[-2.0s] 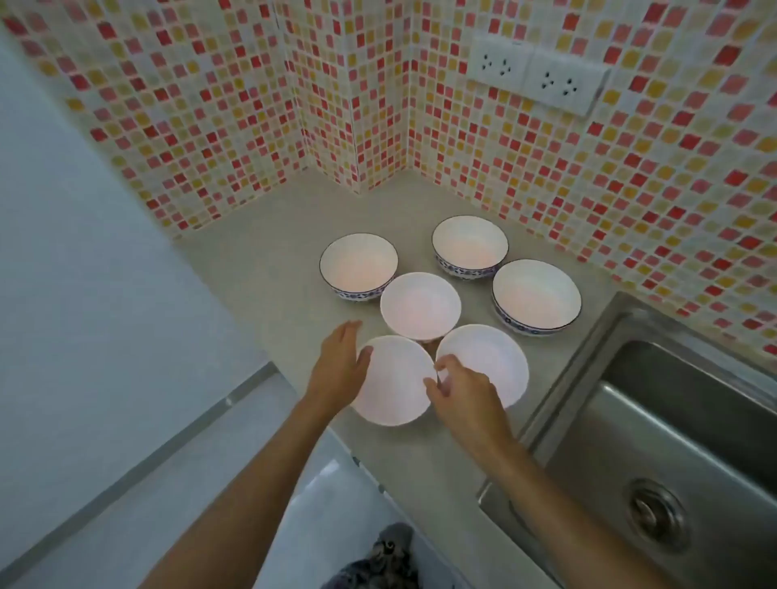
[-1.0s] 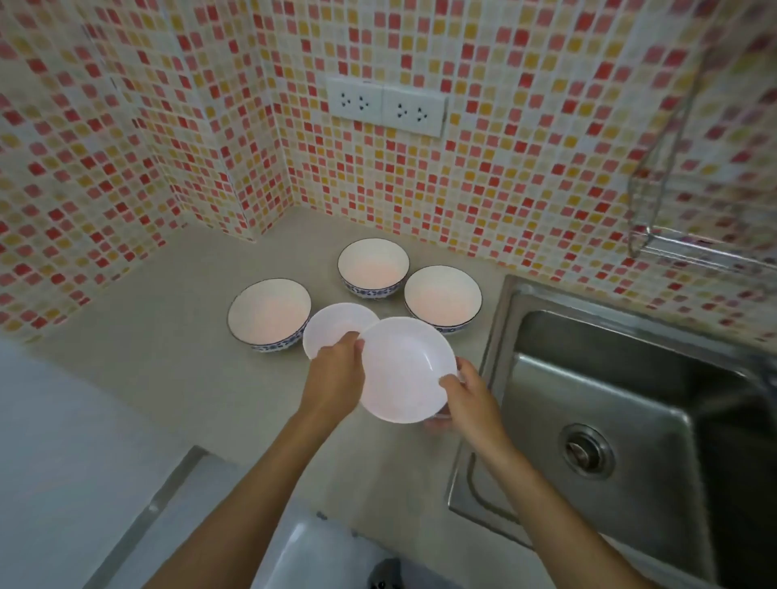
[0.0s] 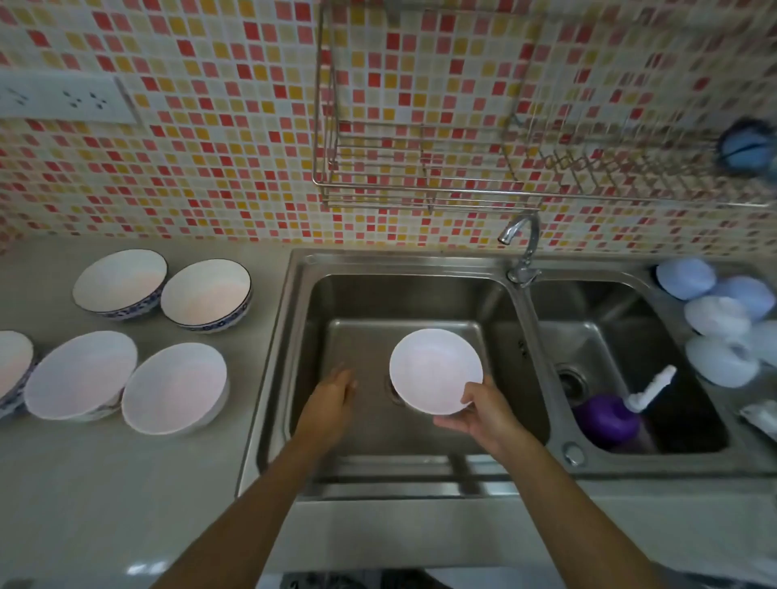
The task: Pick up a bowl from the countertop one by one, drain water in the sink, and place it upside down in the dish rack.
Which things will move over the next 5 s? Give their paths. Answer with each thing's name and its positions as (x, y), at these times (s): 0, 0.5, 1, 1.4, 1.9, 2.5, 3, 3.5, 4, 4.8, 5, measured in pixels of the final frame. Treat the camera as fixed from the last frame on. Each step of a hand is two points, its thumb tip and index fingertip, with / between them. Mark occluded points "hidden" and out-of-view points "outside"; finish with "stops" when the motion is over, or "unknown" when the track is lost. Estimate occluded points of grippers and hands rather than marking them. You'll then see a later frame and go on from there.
white bowl with bear print: (436, 372) (452, 369) (445, 370) (432, 364) (444, 362) (492, 293) (538, 168) (517, 112) (471, 133) (475, 145) (476, 146)
left hand: (353, 383)/(352, 370) (358, 427)/(337, 406) (360, 431)/(334, 402) (359, 431)/(334, 402) (354, 434)/(331, 402) (412, 239)/(407, 193) (428, 179)/(397, 139) stops
right hand: (459, 401)/(458, 369) (466, 392)/(467, 367) (438, 395)/(458, 373) (438, 401)/(453, 354) (432, 390)/(458, 364) (545, 286)/(515, 292) (616, 154)/(567, 172) (515, 111)/(554, 80) (497, 171)/(478, 110) (473, 158)/(483, 121) (476, 155)/(485, 113)

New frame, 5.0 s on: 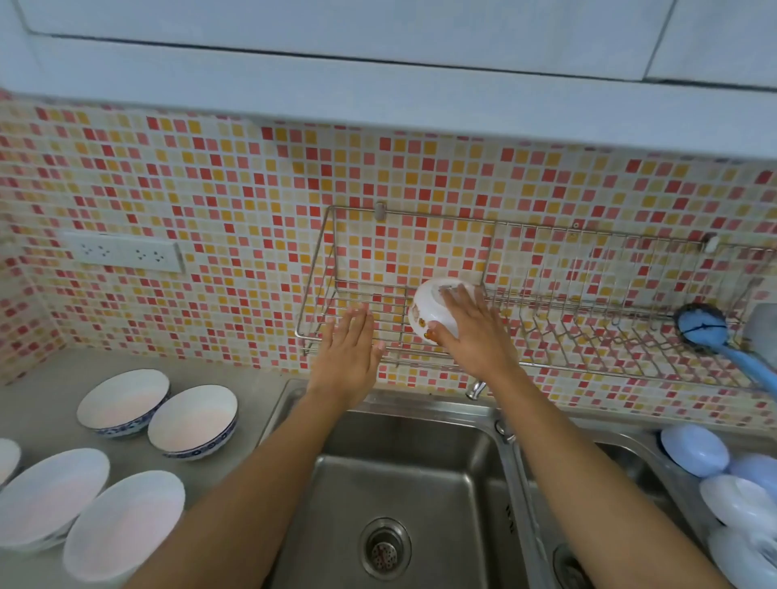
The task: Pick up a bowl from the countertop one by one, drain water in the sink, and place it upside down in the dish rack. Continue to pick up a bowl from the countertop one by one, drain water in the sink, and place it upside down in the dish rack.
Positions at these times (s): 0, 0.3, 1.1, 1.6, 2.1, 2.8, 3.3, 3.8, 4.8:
white bowl with bear print: (124, 527) (124, 527) (118, 523) (197, 495) (381, 546) (416, 578) (405, 564) (384, 563) (428, 397)
left hand: (386, 340)/(371, 306) (329, 375)/(323, 338) (95, 547)/(76, 510) (167, 501)/(164, 461) (309, 566)/(312, 526) outside/(279, 576) outside/(276, 574) outside/(275, 576) (339, 369)/(331, 326)
right hand: (435, 320)/(445, 287) (390, 341)/(399, 315) (166, 529)/(182, 498) (241, 517)/(251, 483) (395, 576)/(424, 541) outside/(448, 554) outside/(417, 540) outside/(388, 554) (464, 429)/(446, 397)

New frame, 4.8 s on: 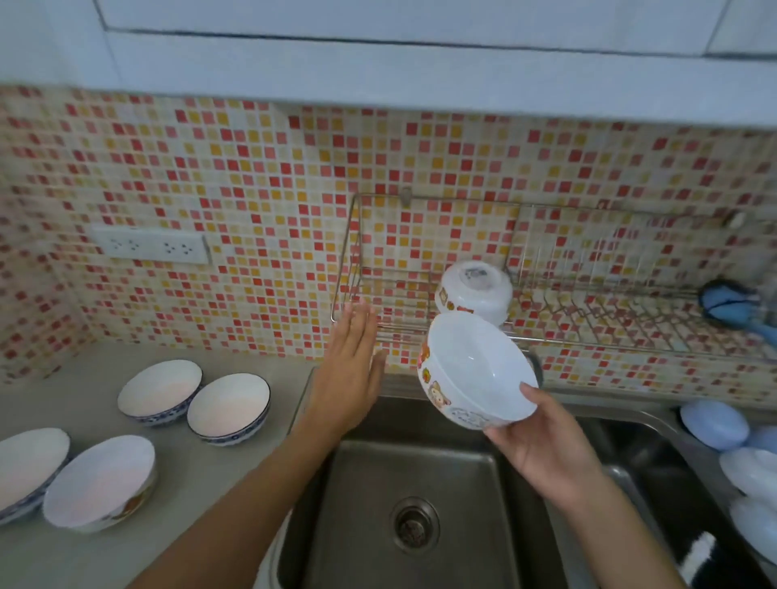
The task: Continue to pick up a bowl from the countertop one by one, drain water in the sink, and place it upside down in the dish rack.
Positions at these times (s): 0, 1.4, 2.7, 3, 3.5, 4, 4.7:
white bowl with bear print: (476, 370) (399, 288) (392, 288) stops
left hand: (381, 349)/(371, 307) (372, 330)/(358, 294) (405, 295)/(398, 267) (405, 295)/(398, 267) (405, 296)/(396, 264) (379, 294)/(372, 261) (46, 496)/(32, 481)
right hand: (516, 398)/(487, 372) (401, 301)/(390, 273) (451, 300)/(490, 269) (456, 293)/(491, 267) (459, 290)/(486, 269) (432, 294)/(449, 266) (134, 472)/(164, 449)

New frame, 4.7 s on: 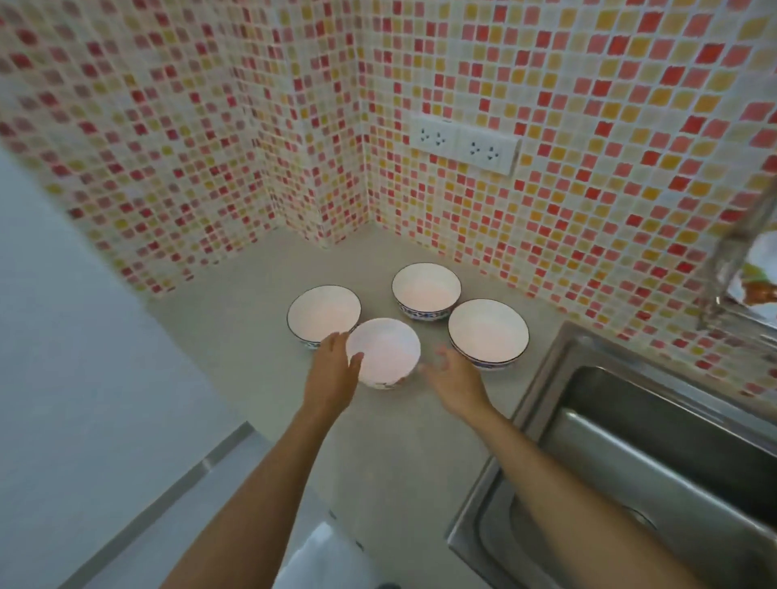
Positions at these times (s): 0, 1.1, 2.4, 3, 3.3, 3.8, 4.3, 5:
white bowl with green cartoon print: (384, 353) (526, 416) outside outside outside outside outside outside
left hand: (358, 353)/(348, 335) (492, 419)/(487, 383) (573, 578)/(556, 522) (565, 569)/(554, 518) (624, 495)/(617, 441) outside outside outside/(774, 271)
right hand: (417, 366)/(434, 354) (542, 454)/(560, 432) outside outside outside outside outside outside

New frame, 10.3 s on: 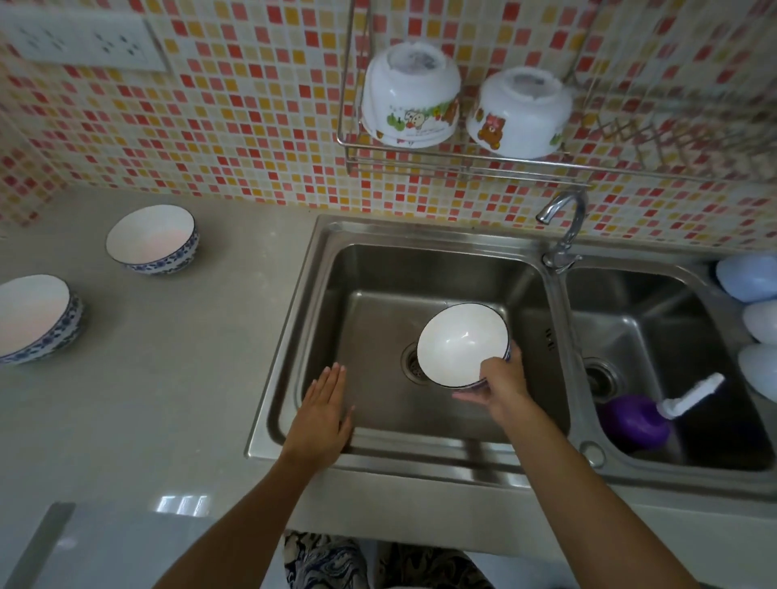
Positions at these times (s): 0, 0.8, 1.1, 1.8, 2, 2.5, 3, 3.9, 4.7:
blue-patterned ceramic bowl: (464, 346) (574, 200) (656, 48) (603, 36) (551, 61) (522, 99) (528, 103) (526, 110) hidden
left hand: (358, 405)/(343, 364) (451, 170)/(441, 118) (456, 172)/(446, 111) (462, 176)/(446, 108) (462, 174)/(446, 104) (465, 172)/(448, 107) (473, 154)/(453, 97) (491, 162)/(467, 102) (41, 258)/(32, 232)
right hand: (482, 375)/(494, 336) (618, 229)/(600, 200) (674, 91)/(752, 11) (573, 93)/outside (548, 124)/(541, 52) (526, 154)/(501, 89) (528, 152)/(505, 95) (533, 123)/(560, 79) (146, 262)/(133, 238)

